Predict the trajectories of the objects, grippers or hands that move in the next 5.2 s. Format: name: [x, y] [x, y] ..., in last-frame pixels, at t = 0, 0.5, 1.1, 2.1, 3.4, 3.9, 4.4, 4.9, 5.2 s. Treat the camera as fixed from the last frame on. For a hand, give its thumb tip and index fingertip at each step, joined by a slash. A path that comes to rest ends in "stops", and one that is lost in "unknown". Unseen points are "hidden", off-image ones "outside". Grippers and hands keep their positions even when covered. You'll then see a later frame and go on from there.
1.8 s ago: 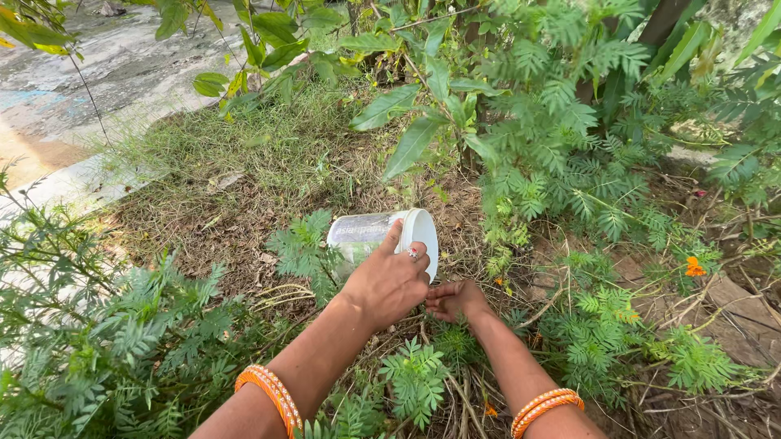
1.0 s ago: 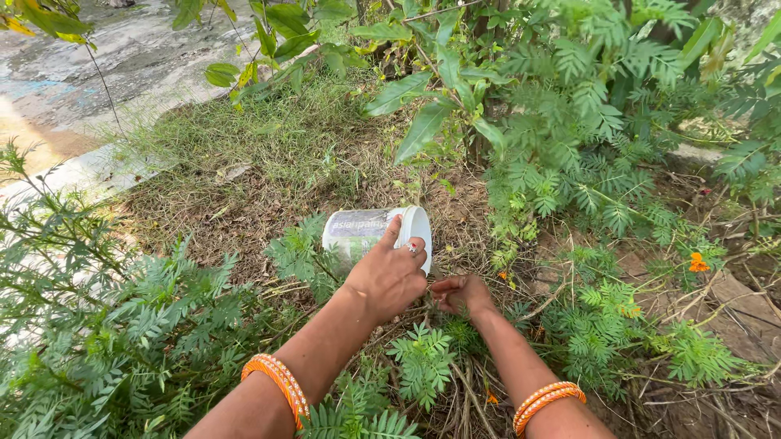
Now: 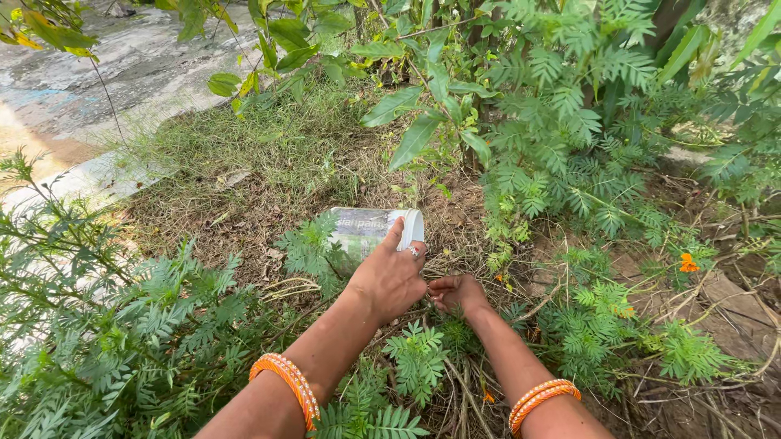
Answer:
small white plastic paint tub: [373, 238] [371, 241] [406, 235] [491, 191] [774, 214] [658, 308] [613, 289] [608, 284] [603, 272]
left hand: [402, 292]/[395, 288] [396, 281]/[393, 282] [405, 279]/[434, 262] [495, 167]/[506, 136] [725, 247]/outside [658, 361]/[691, 346] [639, 359]/[645, 347] [654, 357]/[636, 350] [656, 352]/[636, 345]
right hand: [438, 295]/[431, 289] [445, 300]/[432, 291] [455, 349]/[440, 310] [630, 327]/[660, 312] [775, 377]/[735, 356] [712, 404]/[687, 380] [687, 369]/[662, 352] [670, 398]/[630, 371] [685, 408]/[631, 372]

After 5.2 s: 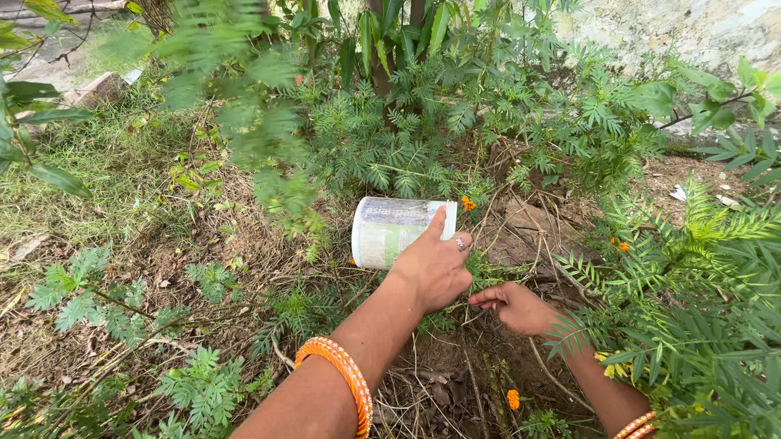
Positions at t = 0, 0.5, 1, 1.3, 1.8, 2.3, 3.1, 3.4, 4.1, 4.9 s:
small white plastic paint tub: [403, 233] [397, 230] [400, 226] [401, 228] [411, 216] [396, 226] [396, 222] [377, 230] [338, 198] [311, 187]
left hand: [453, 285]/[442, 284] [449, 277]/[436, 277] [452, 277]/[440, 273] [452, 271]/[443, 270] [461, 274]/[449, 274] [428, 270]/[430, 253] [439, 263]/[437, 258] [408, 265]/[412, 246] [349, 194]/[356, 172] [321, 188]/[328, 166]
right hand: [507, 315]/[469, 302] [508, 313]/[471, 297] [502, 302]/[475, 288] [496, 293]/[478, 288] [494, 282]/[484, 273] [492, 276]/[486, 269] [504, 297]/[480, 285] [512, 277]/[492, 267] [463, 248]/[441, 219] [531, 277]/[510, 262]

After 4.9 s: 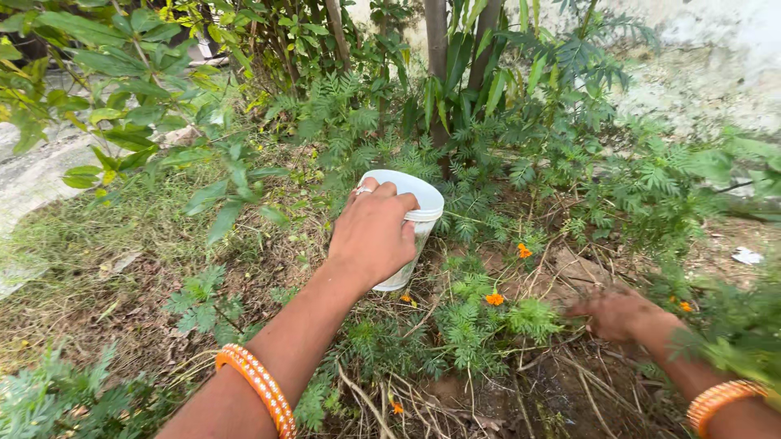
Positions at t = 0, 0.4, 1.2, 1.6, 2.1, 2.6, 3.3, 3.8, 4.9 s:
small white plastic paint tub: [397, 229] [406, 233] [398, 241] [394, 238] [392, 232] [378, 216] [518, 119] [592, 61] [612, 9]
left hand: [406, 230]/[412, 212] [413, 242]/[416, 224] [436, 261]/[433, 237] [431, 257]/[432, 232] [423, 254]/[430, 228] [406, 248]/[410, 228] [582, 152]/[597, 106] [658, 84]/[685, 45] [683, 41]/[711, 15]
right hand: [587, 329]/[564, 312] [566, 327]/[547, 314] [535, 272]/[522, 258] [513, 270]/[500, 249] [521, 338]/[498, 304] [549, 331]/[525, 294] [637, 231]/[626, 201] [671, 202]/[668, 180] [720, 177]/[718, 143]

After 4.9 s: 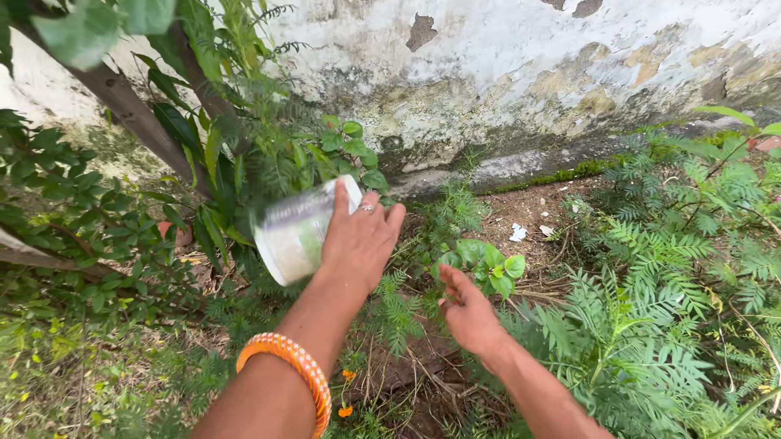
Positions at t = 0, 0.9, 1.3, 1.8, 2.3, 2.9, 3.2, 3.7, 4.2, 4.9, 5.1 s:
small white plastic paint tub: [311, 229] outside outside hidden hidden hidden hidden hidden hidden hidden hidden
left hand: [376, 244]/[389, 213] outside outside unknown
right hand: [444, 307]/[441, 267] [371, 428]/[362, 380] outside unknown

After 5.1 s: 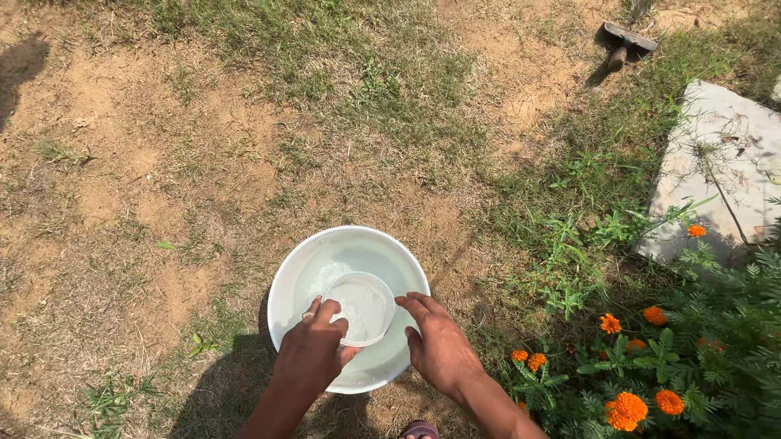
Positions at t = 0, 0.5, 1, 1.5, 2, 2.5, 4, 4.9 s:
small white plastic paint tub: [356, 311] [398, 317] [645, 303] outside hidden hidden hidden hidden
left hand: [353, 356]/[345, 333] [387, 373]/[369, 348] [617, 366]/[601, 326] outside unknown
right hand: [411, 333]/[398, 299] [458, 291]/[453, 272] [732, 299]/[724, 266] outside outside outside unknown

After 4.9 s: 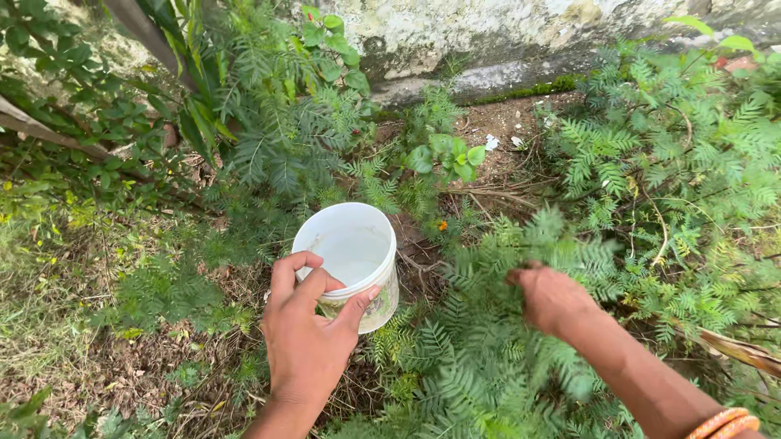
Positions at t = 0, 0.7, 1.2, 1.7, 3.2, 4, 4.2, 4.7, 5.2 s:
small white plastic paint tub: [349, 262] [367, 309] [380, 353] [381, 372] [365, 322] [425, 196] [436, 170] [460, 146] [458, 151]
left hand: [370, 296]/[340, 295] [387, 346]/[351, 340] [406, 395]/[362, 389] [405, 414]/[363, 405] [388, 364]/[347, 354] [440, 224]/[412, 220] [450, 196]/[425, 189] [473, 170]/[450, 164] [474, 162]/[456, 157]
right hand: [537, 305]/[514, 281] [516, 378]/[500, 333] [527, 401]/[511, 353] [529, 400]/[509, 348] [508, 314]/[509, 284] [481, 183]/[486, 148] [505, 185]/[507, 149] [524, 250]/[520, 239] [511, 201]/[509, 186]

